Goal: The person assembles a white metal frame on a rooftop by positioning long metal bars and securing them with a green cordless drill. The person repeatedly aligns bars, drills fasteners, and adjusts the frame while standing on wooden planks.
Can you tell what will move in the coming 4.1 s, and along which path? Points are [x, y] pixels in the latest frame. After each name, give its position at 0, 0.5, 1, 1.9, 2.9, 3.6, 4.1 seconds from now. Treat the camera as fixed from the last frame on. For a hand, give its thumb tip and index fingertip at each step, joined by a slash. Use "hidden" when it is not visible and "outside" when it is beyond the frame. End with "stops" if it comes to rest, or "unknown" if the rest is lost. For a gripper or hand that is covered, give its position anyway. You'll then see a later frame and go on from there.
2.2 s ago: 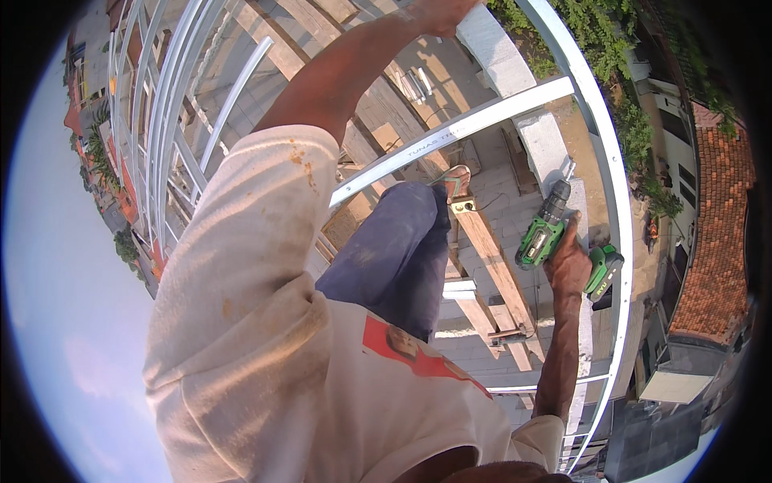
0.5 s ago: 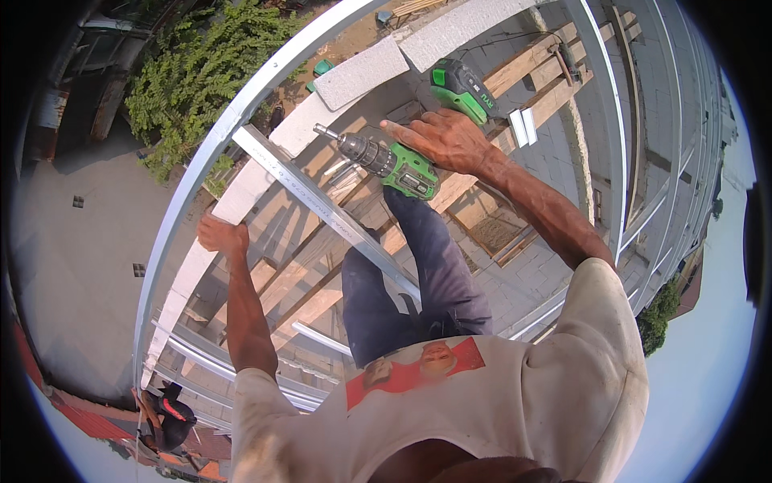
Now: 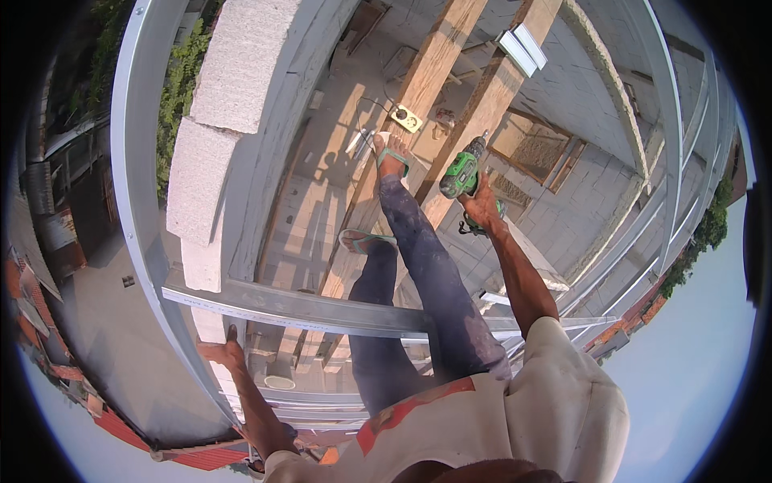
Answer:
green cordless drill: [466, 178] [484, 118] [495, 118] [495, 98] [500, 102] stops
metal channel bar with printed text: [308, 313] [308, 313] [308, 313] [308, 313] [308, 313] [308, 313] [317, 278]
left hand: [231, 326]/[204, 331] [211, 351]/[188, 357] [204, 360]/[180, 365] [203, 356]/[178, 359] [229, 338]/[203, 338] [235, 314]/[204, 318] [373, 289]/[339, 281]
right hand: [459, 192]/[472, 170] [479, 131]/[490, 123] [497, 126]/[503, 114] [503, 106]/[507, 96] [467, 135]/[463, 112] [171, 168]/[131, 187] [178, 152]/[144, 152]

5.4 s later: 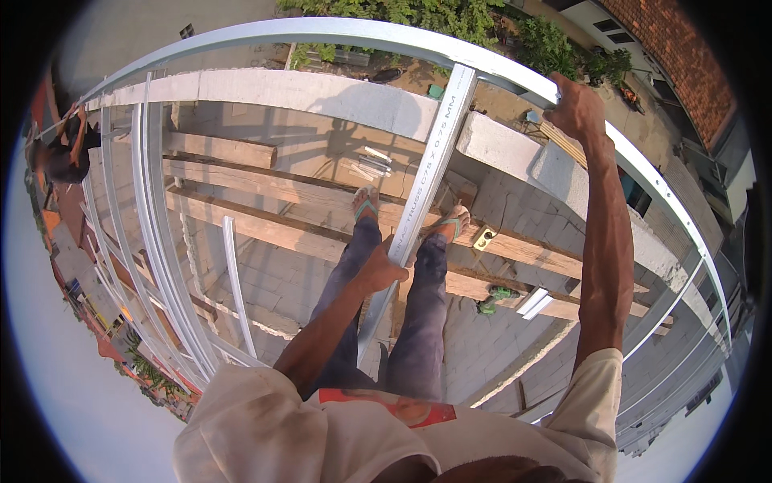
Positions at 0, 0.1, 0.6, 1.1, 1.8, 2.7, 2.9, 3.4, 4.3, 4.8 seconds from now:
metal channel bar with printed text: [416, 205] [418, 202] [416, 200] [421, 196] [423, 194] [435, 189] [433, 192] [425, 186] [424, 185] [425, 175]
left hand: [406, 275]/[411, 249] [408, 276]/[409, 250] [401, 278]/[408, 256] [406, 279]/[402, 249] [408, 267]/[397, 238] [410, 268]/[399, 235] [410, 268]/[401, 236] [371, 149]/[376, 114] [420, 43]/[438, 37] [414, 35]/[436, 29]
right hand: [554, 109]/[553, 82] [554, 112]/[552, 76] [562, 107]/[549, 74] [559, 114]/[551, 77] [506, 80]/[503, 44] [507, 83]/[509, 46] [463, 172]/[504, 144] [401, 217]/[429, 197] [396, 196]/[420, 184] [389, 191]/[425, 174]

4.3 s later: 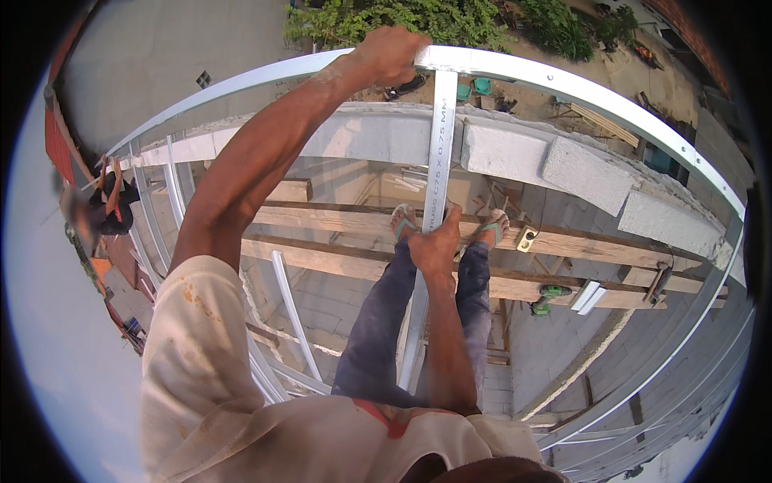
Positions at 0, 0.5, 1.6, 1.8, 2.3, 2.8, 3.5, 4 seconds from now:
metal channel bar with printed text: [434, 208] [436, 197] [400, 198] [406, 207] [454, 280] stops
left hand: [404, 61]/[421, 50] [395, 55]/[416, 41] [376, 45]/[385, 29] [380, 50]/[389, 28] [398, 63]/[386, 19] [406, 64]/[383, 30] [403, 70]/[383, 39] [399, 68]/[379, 30]
right hand: [417, 219]/[440, 203] [410, 215]/[442, 191] [385, 302]/[410, 269] [382, 292]/[407, 264] [530, 309]/[556, 293] [666, 325]/[676, 324] stops

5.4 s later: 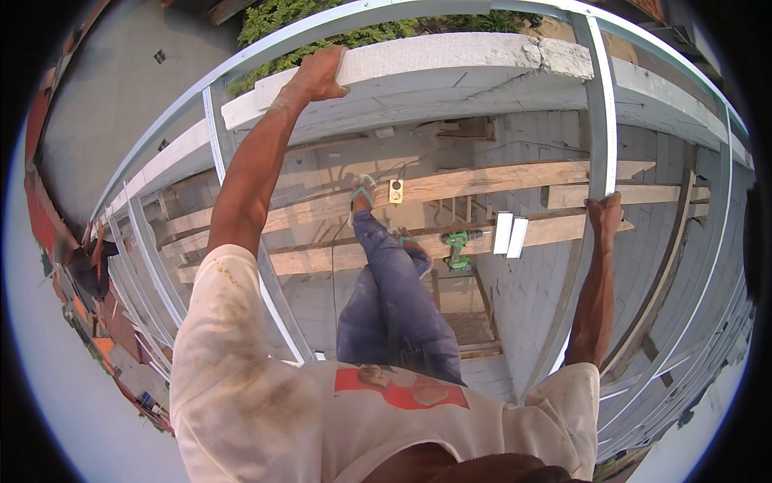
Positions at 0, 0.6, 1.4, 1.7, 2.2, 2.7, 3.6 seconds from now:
left hand: [344, 89]/[346, 51] [346, 87]/[340, 49] [337, 89]/[334, 52] [321, 99]/[323, 54] [349, 90]/[349, 36] [284, 88]/[281, 43] [354, 87]/[357, 34]
right hand: [589, 201]/[604, 201] [588, 200]/[603, 201] [587, 201]/[600, 197] [577, 207]/[593, 203] [597, 193]/[589, 198] [584, 194]/[586, 188] [584, 210]/[584, 217]

